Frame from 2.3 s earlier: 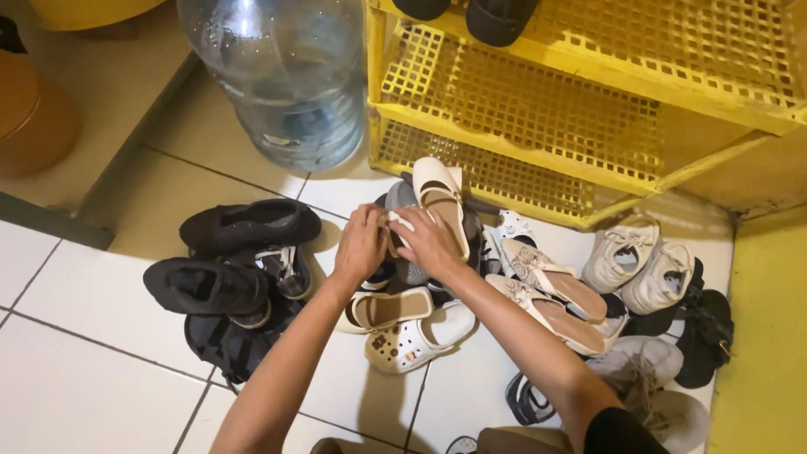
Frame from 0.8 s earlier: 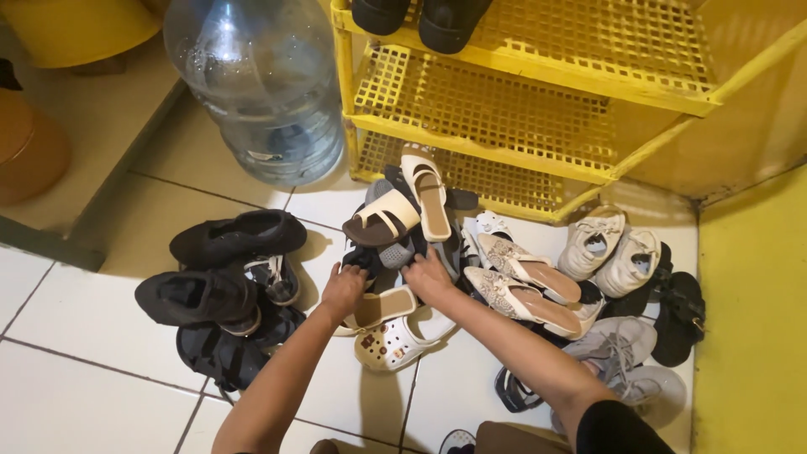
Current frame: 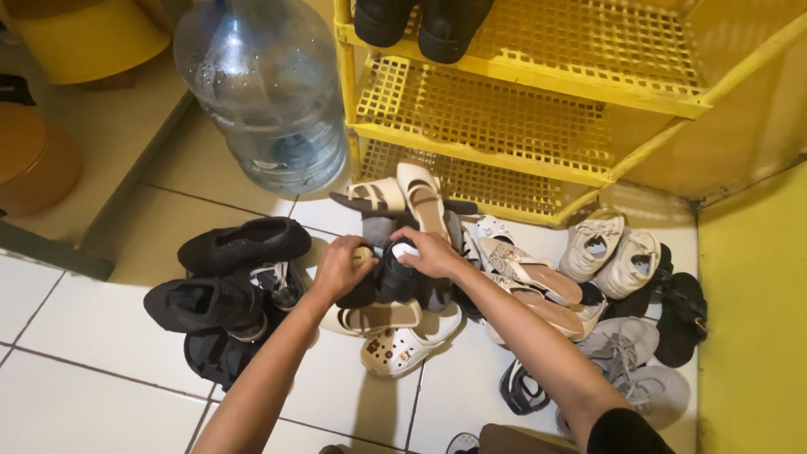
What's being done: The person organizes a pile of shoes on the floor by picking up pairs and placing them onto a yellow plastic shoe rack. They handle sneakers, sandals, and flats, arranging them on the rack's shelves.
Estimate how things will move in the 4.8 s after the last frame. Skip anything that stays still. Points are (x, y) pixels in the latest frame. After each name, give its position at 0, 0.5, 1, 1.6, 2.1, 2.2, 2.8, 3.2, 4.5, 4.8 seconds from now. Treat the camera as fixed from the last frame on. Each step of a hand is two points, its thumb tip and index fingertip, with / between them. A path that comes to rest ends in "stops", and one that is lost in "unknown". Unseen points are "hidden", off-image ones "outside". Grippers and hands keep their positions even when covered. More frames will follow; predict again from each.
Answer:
black sneaker with white stripes: (361, 275) (379, 273) (483, 166) (558, 47) (553, 36) (552, 31) (546, 27) (544, 28) (551, 37) (551, 37)
black sneaker with white stripes: (398, 269) (435, 259) (558, 177) (616, 72) (591, 61) (591, 56) (596, 42) (594, 44) (606, 47) (606, 47)
left hand: (374, 261)/(366, 244) (380, 272)/(388, 234) (466, 218)/(496, 169) (524, 116)/(563, 84) (518, 103)/(554, 69) (517, 101)/(554, 66) (496, 107)/(551, 62) (495, 99)/(550, 58) (489, 148)/(503, 93) (455, 194)/(467, 147)
right hand: (399, 262)/(394, 240) (435, 262)/(415, 247) (572, 215)/(545, 192) (583, 140)/(565, 115) (565, 111)/(549, 93) (565, 107)/(551, 88) (533, 135)/(544, 81) (536, 126)/(545, 69) (504, 153)/(506, 103) (485, 202)/(474, 155)

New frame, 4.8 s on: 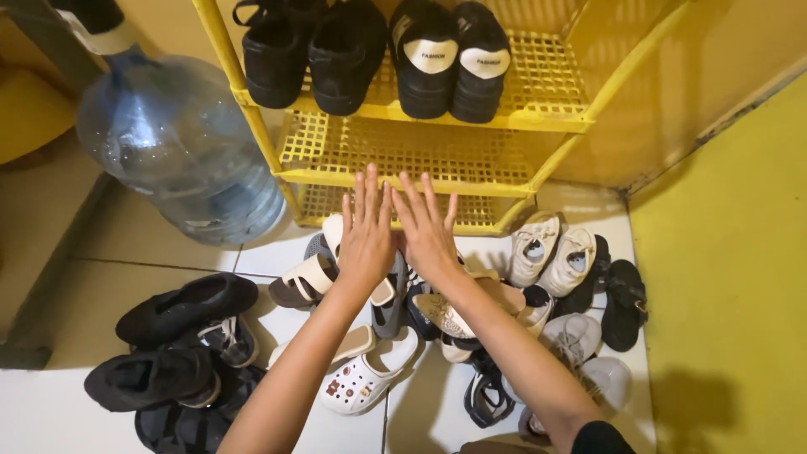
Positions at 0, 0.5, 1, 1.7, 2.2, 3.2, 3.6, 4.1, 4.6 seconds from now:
embellished cream pointed mule: (444, 315) (444, 315) (456, 319) (455, 311) (432, 281) (413, 253) (397, 273) (362, 290) (362, 290)
embellished cream pointed mule: (498, 295) (498, 295) (450, 284) (454, 277) (430, 246) (432, 234) (418, 258) (406, 267) (417, 260)
black sandal with cream straps: hidden hidden (458, 329) (458, 329) (458, 329) (458, 329) (458, 329) (458, 329) (464, 302)
left hand: (382, 229)/(384, 183) (391, 276)/(381, 224) (427, 309)/(419, 252) (427, 321)/(422, 262) (425, 303)/(412, 242) (399, 289)/(377, 226) (393, 305)/(379, 243) (409, 319)/(407, 258) (438, 330)/(440, 263)
right hand: (415, 231)/(393, 189) (406, 292)/(398, 249) (467, 308)/(457, 287) (463, 300)/(464, 291) (441, 264)/(442, 256) (433, 250)/(439, 245) (413, 268)/(421, 265) (424, 284)/(422, 273) (474, 302)/(470, 286)

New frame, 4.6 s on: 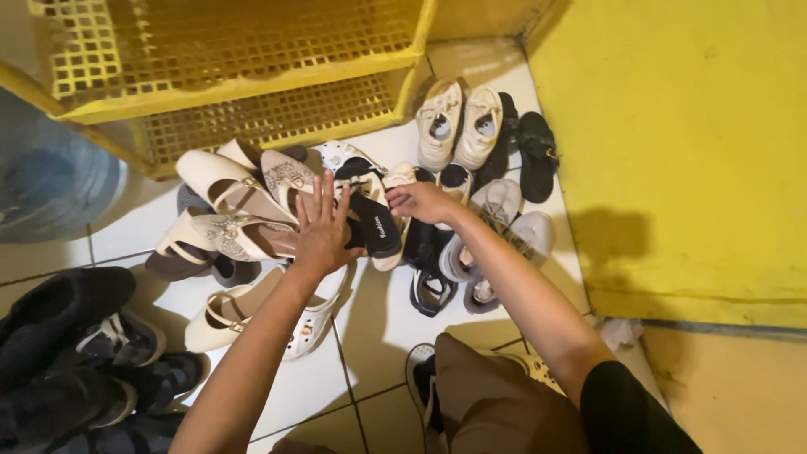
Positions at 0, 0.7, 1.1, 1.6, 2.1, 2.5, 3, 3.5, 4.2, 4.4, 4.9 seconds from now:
white lace-up sneaker: (439, 125) (439, 125) (439, 125) (439, 125) (439, 125) (446, 127) (443, 141) (403, 146) (328, 128) (328, 124) (338, 124)
white lace-up sneaker: (478, 127) (478, 127) (478, 127) (478, 127) (478, 127) (490, 121) (483, 130) (446, 130) (374, 119) (371, 110) (376, 110)
black sandal with cream straps: (373, 222) (388, 232) (371, 218) (369, 213) (374, 229) stops
left hand: (363, 255)/(345, 183) (394, 242)/(374, 169) (371, 255)/(356, 180) (355, 257)/(335, 181) (398, 234)/(386, 161) (417, 221)/(403, 150) (418, 221)/(405, 149) (404, 215)/(381, 145) (355, 191)/(349, 158) (350, 175)/(345, 158) (350, 166)/(350, 150)
right hand: (396, 213)/(387, 198) (398, 231)/(396, 179) (388, 274)/(363, 226) (381, 260)/(359, 221) (443, 169)/(447, 140) (432, 169)/(444, 150) (438, 179)/(446, 160) (404, 186)/(416, 163) (361, 183)/(361, 163) (358, 172)/(356, 152) (363, 158)/(360, 146)

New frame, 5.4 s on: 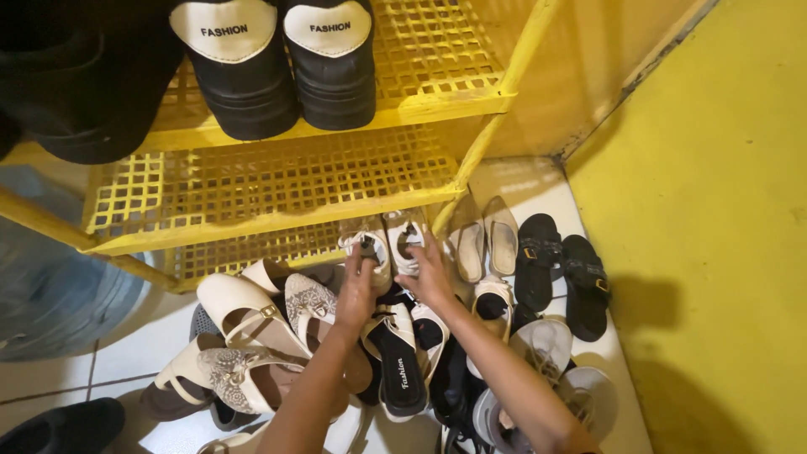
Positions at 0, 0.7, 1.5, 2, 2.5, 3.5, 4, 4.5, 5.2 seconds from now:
white lace-up sneaker: (367, 252) (374, 241) (374, 236) (386, 242) stops
beige pointed flat: (467, 241) (467, 241) (467, 241) (467, 241) (467, 241) (481, 237) (477, 237) (474, 244) (482, 269)
beige pointed flat: (501, 236) (501, 236) (501, 236) (501, 236) (501, 236) (516, 237) (514, 237) (515, 239) (539, 262)
left hand: (369, 284)/(373, 265) (372, 264)/(377, 243) (396, 270)/(389, 227) (442, 297)/(437, 255) (468, 299)/(462, 257) (475, 292)/(461, 261) (475, 280)/(450, 259) (475, 279)/(456, 272) (488, 306)/(458, 288)
right hand: (398, 278)/(408, 250) (414, 244)/(408, 234) (404, 258)/(407, 223) (463, 271)/(468, 255) (474, 283)/(479, 258) (493, 267)/(507, 250) (484, 270)/(507, 249) (490, 267)/(505, 251) (515, 289)/(533, 271)

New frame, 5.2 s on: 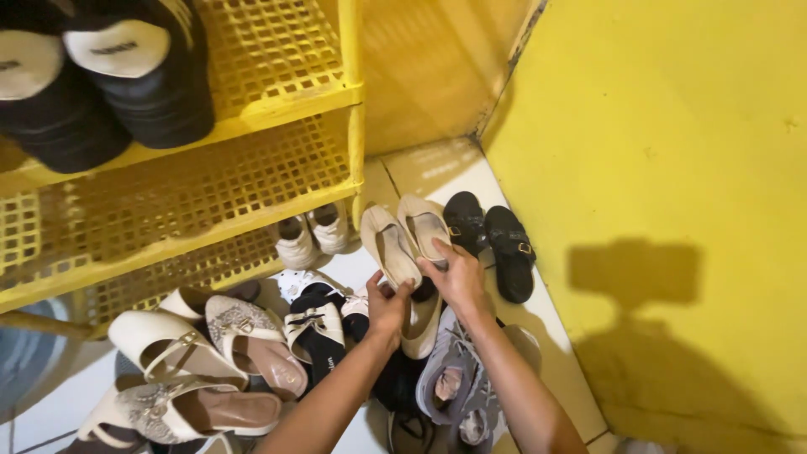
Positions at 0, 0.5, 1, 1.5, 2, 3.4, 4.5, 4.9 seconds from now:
beige pointed flat: (390, 247) (350, 263) (278, 205) (294, 190) (289, 183) (296, 170) stops
beige pointed flat: (426, 230) (395, 240) (322, 183) (332, 173) (330, 171) (335, 161) stops
left hand: (410, 281)/(384, 272) (375, 321)/(344, 301) (296, 252)/(269, 235) (304, 226)/(281, 214) (301, 226)/(295, 208) (257, 308)/(211, 269) (241, 407)/(225, 367) (226, 410)/(214, 373)
right hand: (421, 260)/(436, 240) (403, 281)/(417, 251) (321, 228)/(338, 195) (326, 214)/(343, 184) (347, 207)/(342, 191) (259, 304)/(239, 268) (268, 384)/(255, 333) (279, 382)/(259, 323)

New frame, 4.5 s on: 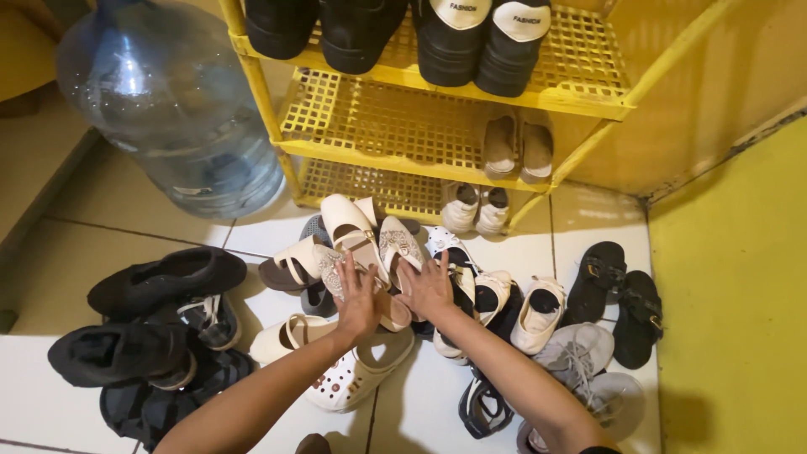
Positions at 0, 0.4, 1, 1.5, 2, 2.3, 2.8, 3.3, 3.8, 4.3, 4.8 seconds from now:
embellished cream pointed mule: (359, 290) (362, 291) (360, 287) (366, 289) (397, 237) (445, 202) (505, 160) (507, 156) (509, 150) (518, 146) (520, 131)
embellished cream pointed mule: (403, 259) (403, 261) (401, 262) (405, 260) (432, 226) (484, 197) (544, 165) (543, 162) (546, 159) (552, 150) (556, 141)
left hand: (374, 303)/(376, 269) (367, 298)/(373, 268) (372, 295)/(350, 261) (367, 296)/(345, 267) (385, 247)/(354, 219) (429, 209)/(413, 191) (481, 148)/(477, 143) (484, 155)/(468, 144) (489, 204)/(471, 174) (494, 193)/(484, 165) (494, 168)/(481, 145)
right hand: (395, 298)/(402, 257) (403, 302)/(409, 250) (403, 298)/(415, 248) (403, 291)/(428, 244) (420, 255)/(456, 215) (464, 227)/(504, 195) (531, 183)/(554, 164) (541, 178)/(551, 166) (531, 199)/(547, 192) (540, 177)/(551, 168) (549, 166)/(553, 159)

